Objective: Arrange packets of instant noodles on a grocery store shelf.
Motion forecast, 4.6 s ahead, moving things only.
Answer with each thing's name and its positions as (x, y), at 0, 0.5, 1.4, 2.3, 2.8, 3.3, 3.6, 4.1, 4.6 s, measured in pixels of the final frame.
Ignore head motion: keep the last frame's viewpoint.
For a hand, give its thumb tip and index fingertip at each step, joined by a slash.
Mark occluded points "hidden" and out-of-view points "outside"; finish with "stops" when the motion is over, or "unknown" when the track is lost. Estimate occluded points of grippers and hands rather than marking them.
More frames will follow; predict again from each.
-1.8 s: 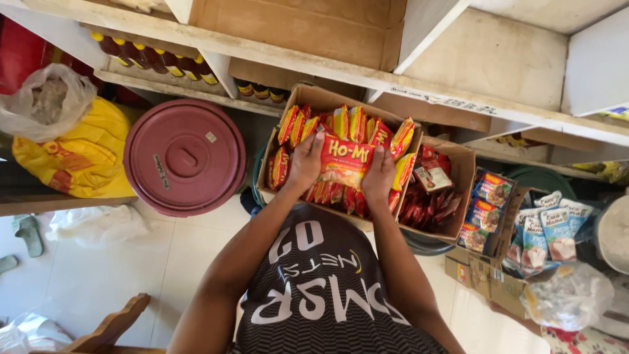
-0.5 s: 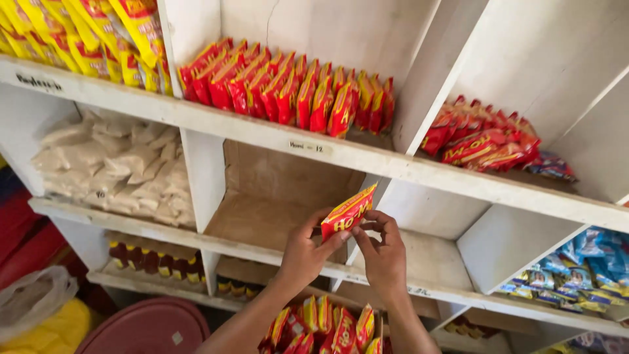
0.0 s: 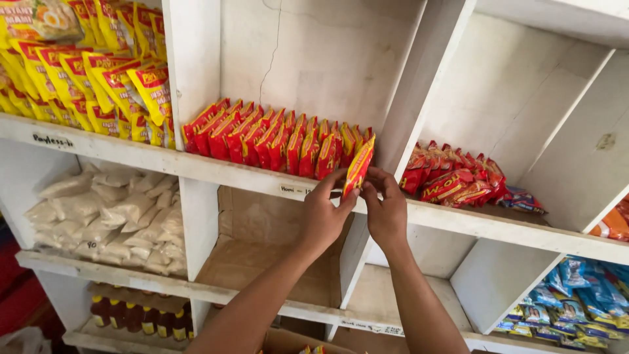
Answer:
red Ho-Mi noodle packet: (358, 168) (352, 149) (337, 155) stops
left hand: (358, 190)/(349, 171) (352, 165)/(343, 149) (336, 172)/(328, 168) (322, 226)/(318, 222) outside outside outside outside outside
right hand: (367, 183)/(368, 170) (361, 160)/(360, 153) (348, 169)/(348, 169) (373, 167)/(371, 150) outside outside outside outside outside

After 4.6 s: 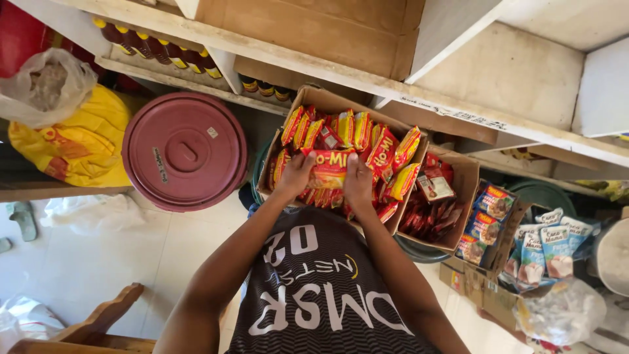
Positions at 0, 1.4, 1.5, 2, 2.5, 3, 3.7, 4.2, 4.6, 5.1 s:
red Ho-Mi noodle packet: (329, 168) (329, 168) (329, 169) (345, 155) (367, 124) (436, 49) hidden hidden hidden hidden
left hand: (312, 154)/(316, 158) (300, 144)/(309, 150) (300, 144)/(308, 157) (331, 158)/(332, 149) (345, 135)/(346, 119) (397, 89)/(396, 51) unknown
right hand: (352, 156)/(349, 166) (360, 157)/(348, 164) (359, 155)/(351, 164) (378, 147)/(375, 155) (397, 127)/(398, 122) (492, 47)/(485, 34) unknown

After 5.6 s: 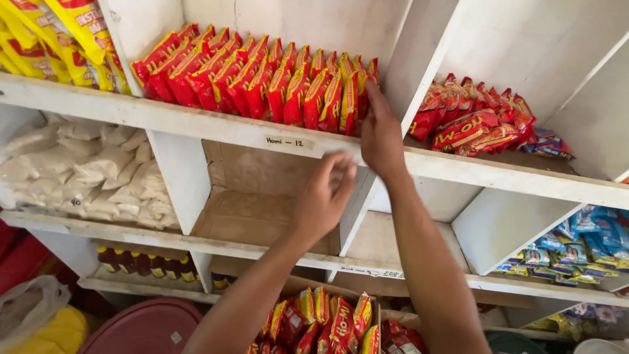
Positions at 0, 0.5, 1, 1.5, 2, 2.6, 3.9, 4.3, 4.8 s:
red Ho-Mi noodle packet: hidden hidden (282, 319) (282, 319) outside outside (299, 344) (300, 345) (305, 333)
left hand: (356, 174)/(352, 160) (286, 353)/(285, 353) outside (283, 333)/(278, 336) (278, 346)/(282, 351) (278, 337)/(276, 342) (272, 318)/(276, 329) (274, 318)/(277, 325) (299, 329)/(303, 329)
right hand: (370, 117)/(371, 84) outside outside outside (308, 329)/(304, 334) (314, 340)/(314, 351) (323, 320)/(319, 336) (324, 326)/(314, 333) (332, 313)/(324, 317)

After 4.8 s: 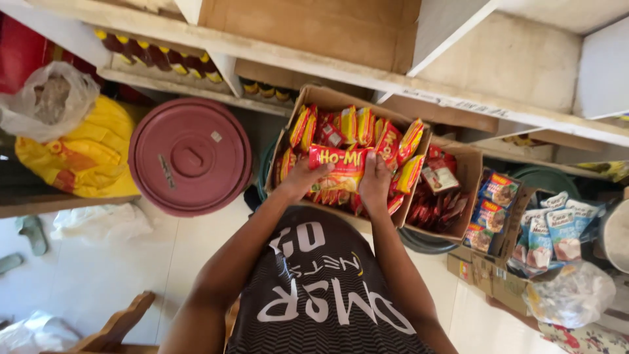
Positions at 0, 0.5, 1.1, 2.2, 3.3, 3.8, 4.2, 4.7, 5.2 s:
red Ho-Mi noodle packet: (337, 167) (358, 120) (403, 64) outside outside hidden hidden hidden hidden
red Ho-Mi noodle packet: hidden hidden hidden hidden hidden (342, 130) (342, 130) (342, 130) (327, 142)
left hand: (331, 165)/(335, 164) (344, 133)/(349, 122) (379, 85)/(390, 68) outside outside (317, 154)/(321, 155) (321, 188)/(323, 189) (331, 168)/(332, 168) (320, 171)/(318, 155)
right hand: (372, 153)/(361, 155) (366, 143)/(380, 128) (425, 97)/(448, 72) unknown

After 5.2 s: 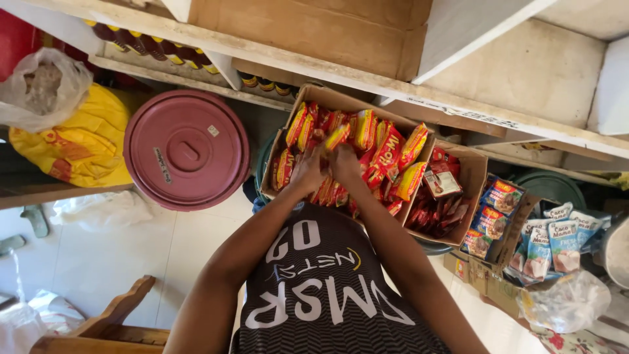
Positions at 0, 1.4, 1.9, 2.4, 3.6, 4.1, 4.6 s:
red Ho-Mi noodle packet: (336, 138) (345, 161) (337, 158) (343, 156) (343, 137) (377, 95) (434, 30)
left hand: (328, 165)/(326, 148) (320, 142)/(321, 150) (312, 138)/(318, 145) (315, 134)/(317, 144) (336, 144)/(338, 141) (362, 114)/(368, 101) (417, 84)/(432, 59)
right hand: (328, 150)/(336, 153) (373, 147)/(365, 156) (366, 143)/(360, 154) (382, 139)/(368, 148) (390, 146)/(395, 137) (393, 146)/(406, 128) (470, 113)/(494, 87)

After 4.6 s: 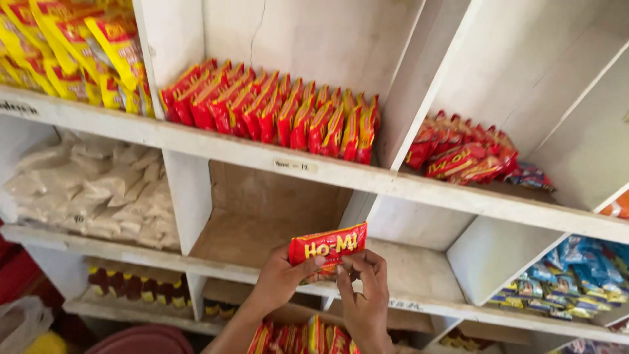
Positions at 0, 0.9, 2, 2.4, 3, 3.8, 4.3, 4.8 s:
red Ho-Mi noodle packet: (328, 251) (393, 112) (377, 150) (382, 147) (391, 161) hidden hidden hidden
left hand: (317, 261)/(323, 255) (396, 142)/(395, 120) (362, 167)/(365, 152) (330, 216)/(336, 210) outside outside outside outside
right hand: (341, 270)/(344, 258) (406, 123)/(403, 110) (375, 133)/(373, 137) (375, 128)/(375, 130) (341, 349)/(337, 347) outside outside outside

